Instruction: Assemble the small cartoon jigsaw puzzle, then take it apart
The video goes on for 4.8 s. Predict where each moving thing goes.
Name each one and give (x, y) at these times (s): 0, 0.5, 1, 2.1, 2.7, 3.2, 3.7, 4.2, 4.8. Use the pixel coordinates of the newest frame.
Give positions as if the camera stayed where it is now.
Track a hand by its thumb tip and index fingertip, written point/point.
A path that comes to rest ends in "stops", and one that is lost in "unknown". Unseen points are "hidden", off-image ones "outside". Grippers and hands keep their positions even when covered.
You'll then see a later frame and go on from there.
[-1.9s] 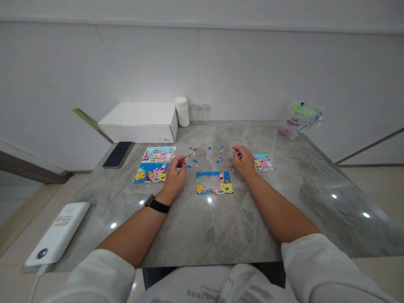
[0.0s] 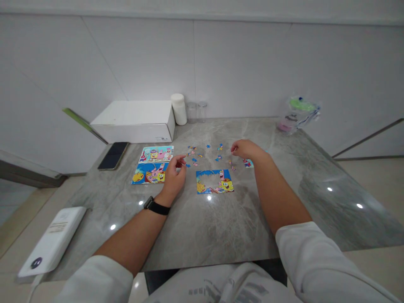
pink jigsaw piece: (219, 151) (219, 151) (219, 151) (199, 163) (201, 165) (204, 165) stops
right hand: (233, 154)/(231, 153) (230, 156)/(226, 152) (228, 150)/(224, 148) (201, 165)/(200, 163) (203, 166)/(201, 166) (205, 163)/(202, 164) (210, 151)/(206, 150) (209, 150)/(207, 148) (194, 153)/(192, 152)

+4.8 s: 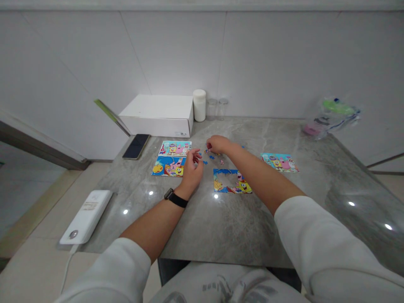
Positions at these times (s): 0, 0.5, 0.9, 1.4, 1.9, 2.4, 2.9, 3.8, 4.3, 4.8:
pink and white jigsaw piece: (213, 147) (212, 148) (210, 147) (253, 143) (250, 163) (239, 167) (236, 168) (237, 173) (237, 175) (241, 170)
left hand: (201, 161)/(200, 151) (202, 161)/(202, 151) (202, 162)/(203, 152) (204, 163)/(206, 154) (235, 193)/(238, 189) (240, 203)/(240, 195) (240, 203)/(240, 194) (237, 201)/(240, 194) stops
right hand: (211, 151)/(209, 149) (215, 153)/(211, 151) (213, 151)/(210, 149) (250, 145)/(249, 144) (245, 163)/(240, 162) (242, 174)/(231, 169) (241, 177)/(229, 170) (238, 177)/(230, 173) (237, 178)/(229, 174) (241, 174)/(236, 171)

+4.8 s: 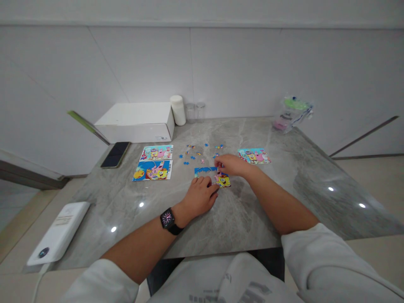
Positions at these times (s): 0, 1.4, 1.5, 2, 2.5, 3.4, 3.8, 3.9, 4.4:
pink and white jigsaw piece: (217, 165) (228, 146) (229, 144) (232, 145) (229, 145) (224, 149) (226, 150) hidden hidden
left hand: (217, 195)/(219, 188) (212, 182)/(215, 183) (209, 177)/(212, 178) (186, 158)/(186, 158) stops
right hand: (220, 170)/(216, 168) (227, 149)/(225, 147) (228, 147)/(226, 144) (232, 147)/(229, 145) (230, 148)/(227, 146) (226, 151)/(223, 149) (233, 152)/(225, 150) (232, 155)/(225, 155) (229, 160)/(227, 159)

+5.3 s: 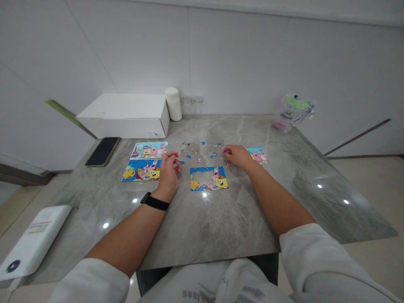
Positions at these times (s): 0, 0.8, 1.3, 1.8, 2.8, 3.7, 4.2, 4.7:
pink jigsaw piece: (199, 160) (197, 160) (202, 158) (213, 159) (213, 171) (217, 162) (216, 164) (213, 165)
right hand: (225, 154)/(223, 154) (201, 161)/(197, 161) (204, 161)/(203, 159) (212, 161)/(212, 157) (214, 173)/(213, 173) (219, 163)/(219, 162) (218, 165)/(218, 166) (215, 168)/(212, 165)

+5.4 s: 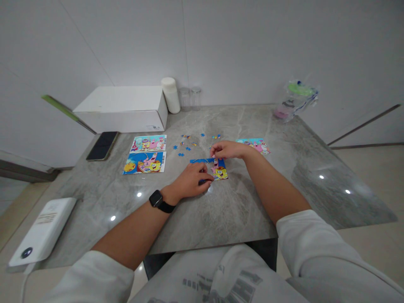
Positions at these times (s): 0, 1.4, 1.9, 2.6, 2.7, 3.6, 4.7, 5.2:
pink jigsaw piece: (213, 156) (213, 163) (213, 163) (214, 153) (213, 154) (212, 162) (225, 145) (225, 144)
right hand: (215, 160)/(213, 159) (214, 163)/(213, 163) (214, 163)/(213, 163) (215, 157)/(214, 157) (215, 157)/(214, 157) (214, 162)/(212, 163) (229, 146)/(227, 146) (227, 146)/(226, 145)

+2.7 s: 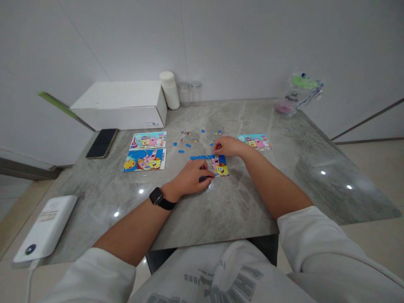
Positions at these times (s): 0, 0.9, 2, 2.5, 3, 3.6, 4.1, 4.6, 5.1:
pink jigsaw piece: (214, 151) (213, 158) (225, 141) (226, 141) (227, 141) (227, 142) (227, 142) hidden hidden
blue jigsaw piece: (220, 131) (220, 131) (220, 131) (220, 131) (220, 131) (220, 131) (220, 133) (214, 149) (211, 156)
right hand: (216, 153)/(215, 153) (214, 159)/(212, 159) (229, 142)/(228, 142) (227, 142)/(227, 141) (232, 142)/(228, 140) (223, 129)/(222, 128) (223, 139)/(221, 135) (217, 151)/(212, 149) (216, 159)/(212, 160)

